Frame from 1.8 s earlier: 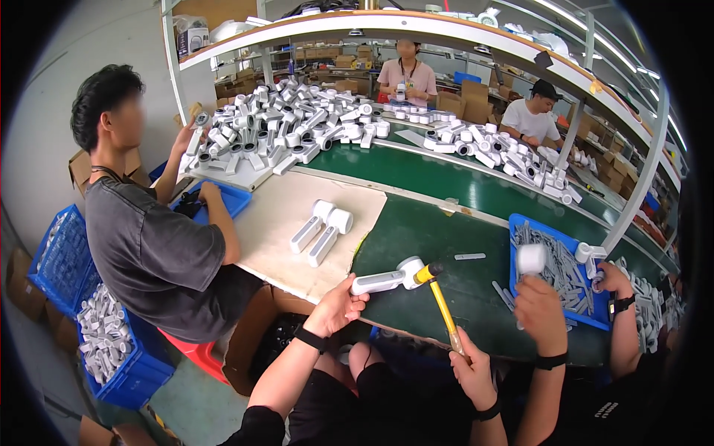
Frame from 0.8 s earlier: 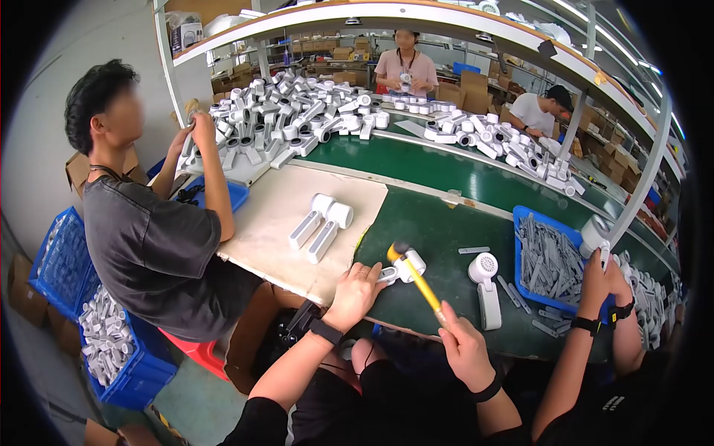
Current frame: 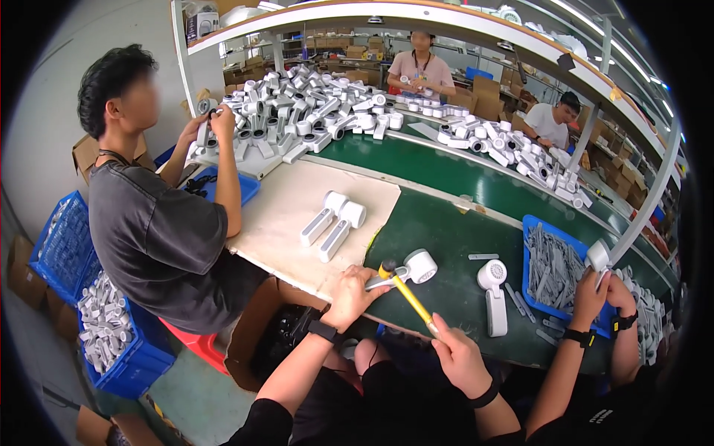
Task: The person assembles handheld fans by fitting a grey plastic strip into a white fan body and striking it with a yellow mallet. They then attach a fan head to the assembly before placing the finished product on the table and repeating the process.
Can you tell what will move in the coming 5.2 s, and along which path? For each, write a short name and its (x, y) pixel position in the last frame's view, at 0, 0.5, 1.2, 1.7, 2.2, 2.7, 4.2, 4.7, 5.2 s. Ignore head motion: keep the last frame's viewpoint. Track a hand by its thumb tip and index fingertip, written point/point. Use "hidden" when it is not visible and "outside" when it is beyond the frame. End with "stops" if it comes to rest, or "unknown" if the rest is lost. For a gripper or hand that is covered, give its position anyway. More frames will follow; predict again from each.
yellow mallet: (412, 299) (395, 300) (421, 293) (439, 295) (508, 343) (489, 318) (436, 314) (429, 317) (453, 304)
white handheld fan: (403, 272) (400, 273) (395, 276) (404, 267) (338, 224) stops
white handheld fan: (494, 294) (494, 294) (494, 294) (494, 294) (494, 294) (454, 280) (437, 284) stops
left hand: (385, 290)/(375, 279) (374, 295)/(365, 283) (375, 294)/(369, 282) (374, 283)/(376, 262) (402, 289)/(396, 253) (430, 302)/(429, 286) (410, 303)/(403, 291) stops
right hand: (437, 345)/(436, 316) (428, 345)/(425, 315) (444, 340)/(446, 312) (455, 342)/(460, 314) (500, 384)/(514, 362) (481, 368)/(495, 344) (456, 361)/(461, 331) (453, 362)/(456, 333) (468, 352)/(475, 325)

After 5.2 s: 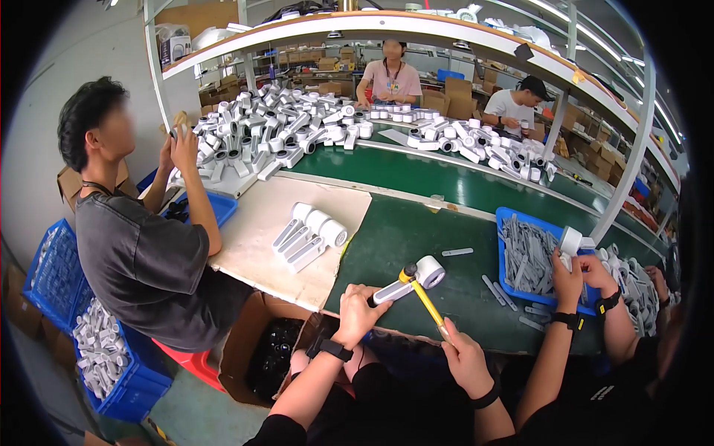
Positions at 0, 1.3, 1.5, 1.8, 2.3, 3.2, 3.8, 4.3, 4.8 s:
yellow mallet: (427, 302) (395, 299) (391, 304) (375, 309) (412, 295) (484, 338) (436, 312) (417, 307) (408, 318)
white handheld fan: (407, 284) (376, 284) (374, 283) (380, 281) (380, 282) (326, 235) stops
white handheld fan: hidden hidden hidden hidden hidden (459, 292) (409, 289) stops
left hand: (388, 306)/(382, 294) (361, 298)/(352, 288) (359, 300)/(350, 288) (356, 301)/(345, 285) (358, 298)/(351, 285) (441, 324)/(436, 286) (390, 303)/(384, 294) (388, 303)/(382, 293) (386, 310)/(376, 300)
right hand: (448, 347)/(452, 321) (419, 346)/(417, 320) (415, 346)/(414, 319) (403, 351)/(399, 323) (427, 340)/(430, 313) (482, 379)/(494, 357) (446, 361)/(454, 333) (441, 353)/(443, 323) (436, 361)/(434, 332)

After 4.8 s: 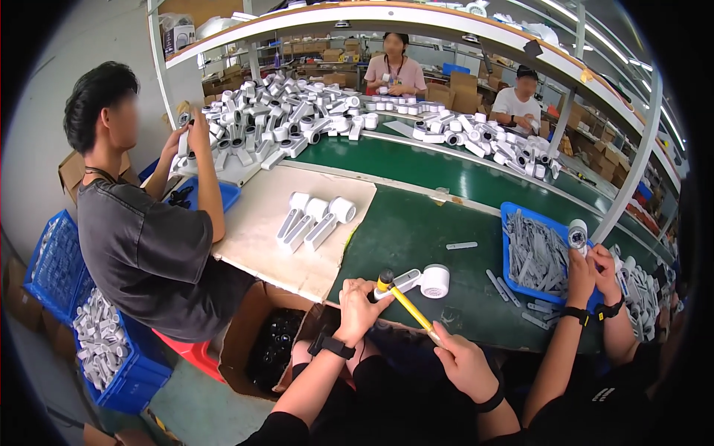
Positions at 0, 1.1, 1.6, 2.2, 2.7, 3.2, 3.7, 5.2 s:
yellow mallet: (412, 309) (423, 302) (418, 303) (439, 295) (417, 286) (404, 291) (388, 301) (438, 281)
white handheld fan: (414, 282) (413, 285) (416, 281) (400, 281) (380, 268) (382, 270) (383, 271) (318, 201)
left hand: (389, 300)/(379, 290) (392, 300)/(381, 292) (390, 301)/(380, 290) (379, 282)/(378, 275) (366, 288)/(357, 280) (370, 289)/(362, 283) (367, 290)/(357, 281) (319, 228)/(301, 209)
right hand: (438, 353)/(438, 323) (443, 353)/(443, 323) (439, 352)/(436, 323) (450, 348)/(454, 319) (439, 333)/(441, 303) (433, 333)/(431, 305) (421, 342)/(416, 314) (448, 323)/(451, 297)

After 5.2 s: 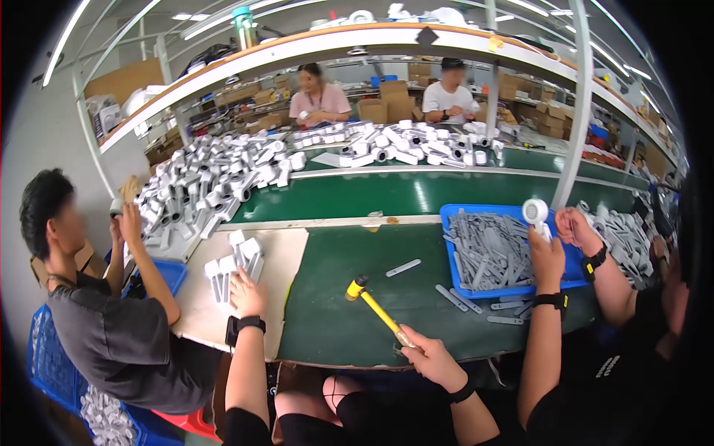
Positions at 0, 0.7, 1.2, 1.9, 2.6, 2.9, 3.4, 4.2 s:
yellow mallet: (382, 312) (391, 303) (406, 289) (416, 287) (439, 269) (439, 264) (434, 276) (407, 296)
left hand: (263, 286)/(242, 272) (319, 327)/(317, 325) (321, 327)/(317, 315) (327, 325)/(326, 319) (374, 378)/(376, 377) (392, 378)/(394, 377) (381, 385)/(384, 384) (347, 413)/(348, 406)
right hand: (404, 350)/(401, 323) (414, 343)/(405, 321) (425, 327)/(416, 309) (430, 316)/(427, 299) (456, 279)/(456, 284) (462, 278)/(461, 283) (465, 294)/(457, 292) (415, 327)/(413, 306)

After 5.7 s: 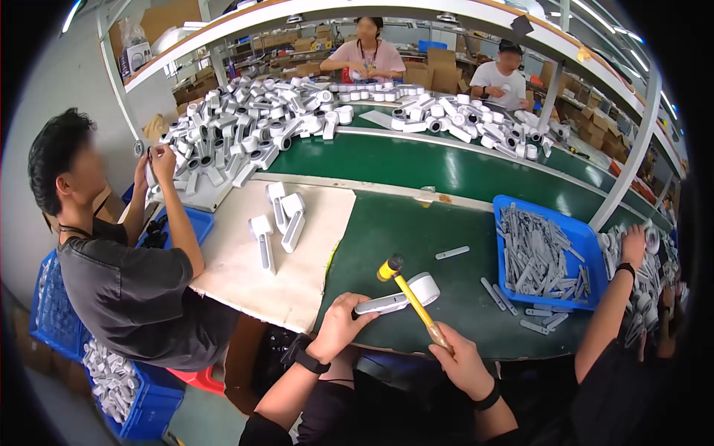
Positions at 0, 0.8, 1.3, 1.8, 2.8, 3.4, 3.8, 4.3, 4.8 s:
yellow mallet: (414, 300) (407, 327) (390, 329) (404, 326) (428, 317) (399, 301) (387, 309) (367, 323) (378, 318)
white handheld fan: (399, 299) (398, 296) (402, 296) (399, 296) (398, 297) (370, 284) stops
left hand: (375, 315)/(369, 300) (374, 318)/(368, 304) (373, 317)/(366, 305) (374, 315)/(369, 302) (372, 316)/(368, 303) (353, 306)/(344, 297) stops
right hand: (433, 347)/(437, 322) (433, 373)/(436, 346) (422, 374)/(423, 346) (428, 372)/(431, 346) (443, 361)/(451, 335) (425, 350)/(428, 321) (417, 351)/(415, 324) (402, 366)/(398, 340) (410, 357)/(408, 330)

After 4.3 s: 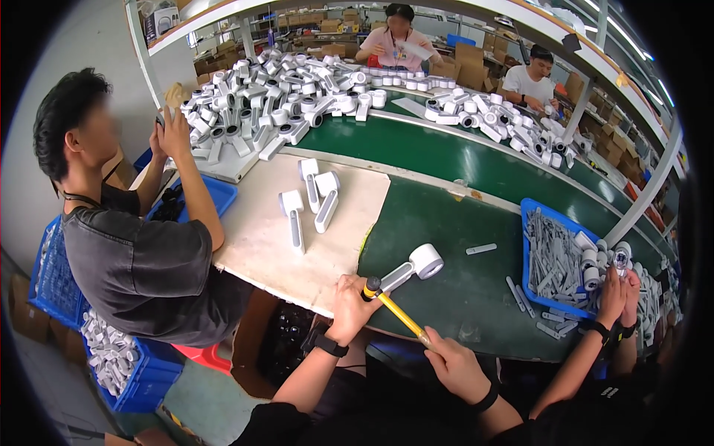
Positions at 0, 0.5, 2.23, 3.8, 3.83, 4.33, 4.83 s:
yellow mallet: (399, 312) (412, 307) (466, 279) (508, 264) (511, 260) (496, 273) (507, 252)
white handheld fan: (406, 271) (407, 273) (320, 223) stops
bunch of white fan bodies: hidden hidden (601, 260) (595, 259) (593, 258) (578, 262) (589, 237)
left hand: (383, 297)/(373, 285) (385, 295)/(377, 284) (423, 303)/(426, 291) (582, 287)/(586, 276) (583, 287)/(587, 275) (586, 288)/(588, 268) (589, 248)/(578, 230)
right hand: (430, 358)/(429, 332) (438, 349)/(440, 322) (467, 317)/(460, 300) (507, 326)/(504, 305) (508, 326)/(506, 305) (499, 327)/(490, 331) (507, 324)/(507, 302)

